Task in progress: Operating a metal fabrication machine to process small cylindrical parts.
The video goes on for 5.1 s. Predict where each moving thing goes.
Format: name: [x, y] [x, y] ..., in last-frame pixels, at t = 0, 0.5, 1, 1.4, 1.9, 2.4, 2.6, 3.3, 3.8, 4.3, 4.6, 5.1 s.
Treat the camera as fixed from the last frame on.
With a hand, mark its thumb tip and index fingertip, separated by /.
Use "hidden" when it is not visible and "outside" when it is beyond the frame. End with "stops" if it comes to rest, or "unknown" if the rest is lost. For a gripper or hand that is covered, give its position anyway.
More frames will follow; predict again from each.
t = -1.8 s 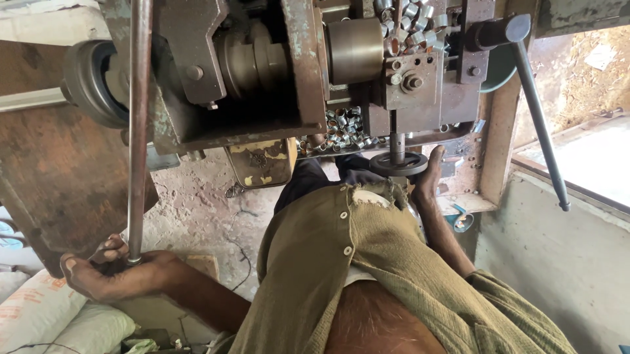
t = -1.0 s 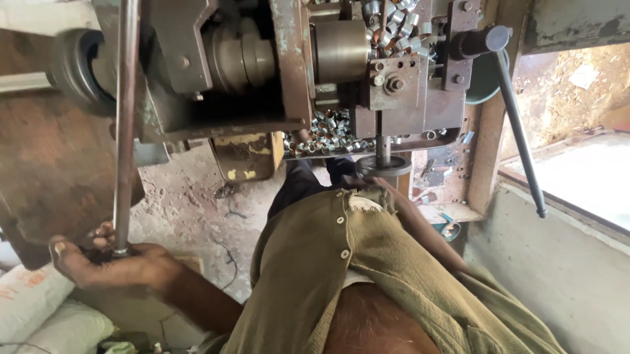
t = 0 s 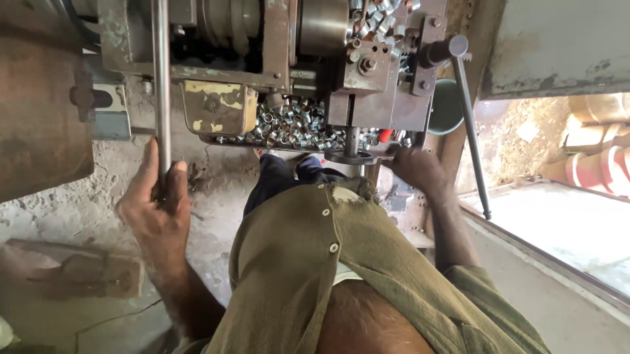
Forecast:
long steel lever: [162, 93] [170, 115] [173, 110] [176, 108] [178, 111] [179, 111] [178, 111] [180, 116] stops
bunch of small shiny metal sleeves: [376, 20] [376, 20] [381, 35] [382, 36] [377, 33] [374, 35] [373, 33] [372, 35] [364, 28] [360, 28] hidden hidden
left hand: [177, 164]/[151, 143] [182, 171]/[162, 139] [186, 167]/[173, 147] [189, 165]/[175, 146] [193, 165]/[178, 151] [194, 167]/[180, 150] [195, 166]/[179, 149] [196, 170]/[181, 152] [202, 173]/[186, 154] stops
right hand: [385, 160]/[395, 154] [386, 94]/[405, 9] [393, 78]/[396, 10] [398, 58]/[392, 20] [389, 50]/[392, 15] [383, 55]/[395, 19] [378, 55]/[382, 20] [378, 42]/[372, 25] [373, 37]/[371, 21] [372, 39]/[372, 21] [375, 43]/[371, 36] [366, 42]/[358, 28]

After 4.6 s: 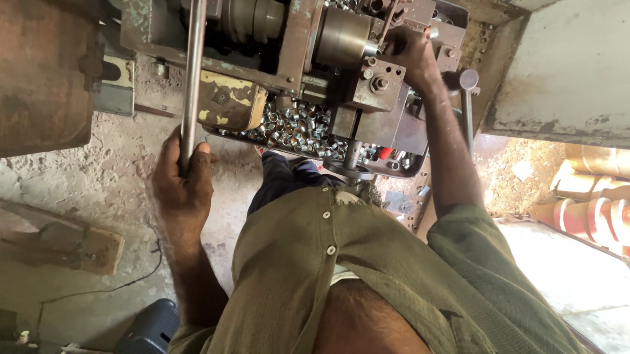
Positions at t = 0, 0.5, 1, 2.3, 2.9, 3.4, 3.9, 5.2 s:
long steel lever: [192, 85] [193, 86] [193, 85] [194, 70] [192, 84] [193, 85] [192, 84] [181, 129]
left hand: [204, 147]/[190, 125] [204, 147]/[189, 128] [204, 148]/[188, 127] [208, 153]/[196, 133] [208, 152]/[196, 138] [210, 151]/[198, 139] [208, 146]/[197, 135] [188, 146]/[173, 140]
right hand: [391, 48]/[387, 41] [383, 45]/[376, 31] [387, 39]/[382, 14] [434, 11]/outside [416, 69]/[430, 55] [426, 73]/[434, 58] [423, 96]/[427, 83] [473, 95]/[474, 87]

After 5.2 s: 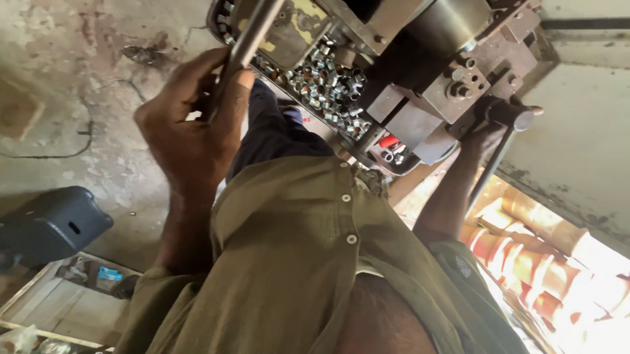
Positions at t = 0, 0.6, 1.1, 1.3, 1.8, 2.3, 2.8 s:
long steel lever: [246, 47] [252, 49] [258, 52] [261, 56] [256, 36] [252, 37] outside
left hand: [248, 75]/[229, 58] [255, 68]/[234, 49] [258, 77]/[238, 61] [262, 81]/[243, 65] [256, 64]/[238, 51] [246, 81]/[232, 30] [274, 107]/[265, 23]
right hand: [527, 124]/[527, 115] [540, 102]/[541, 78] [534, 102]/[539, 78] [510, 113]/[508, 102] [427, 140]/[433, 135] [377, 76]/[369, 47] [389, 54]/[391, 28]

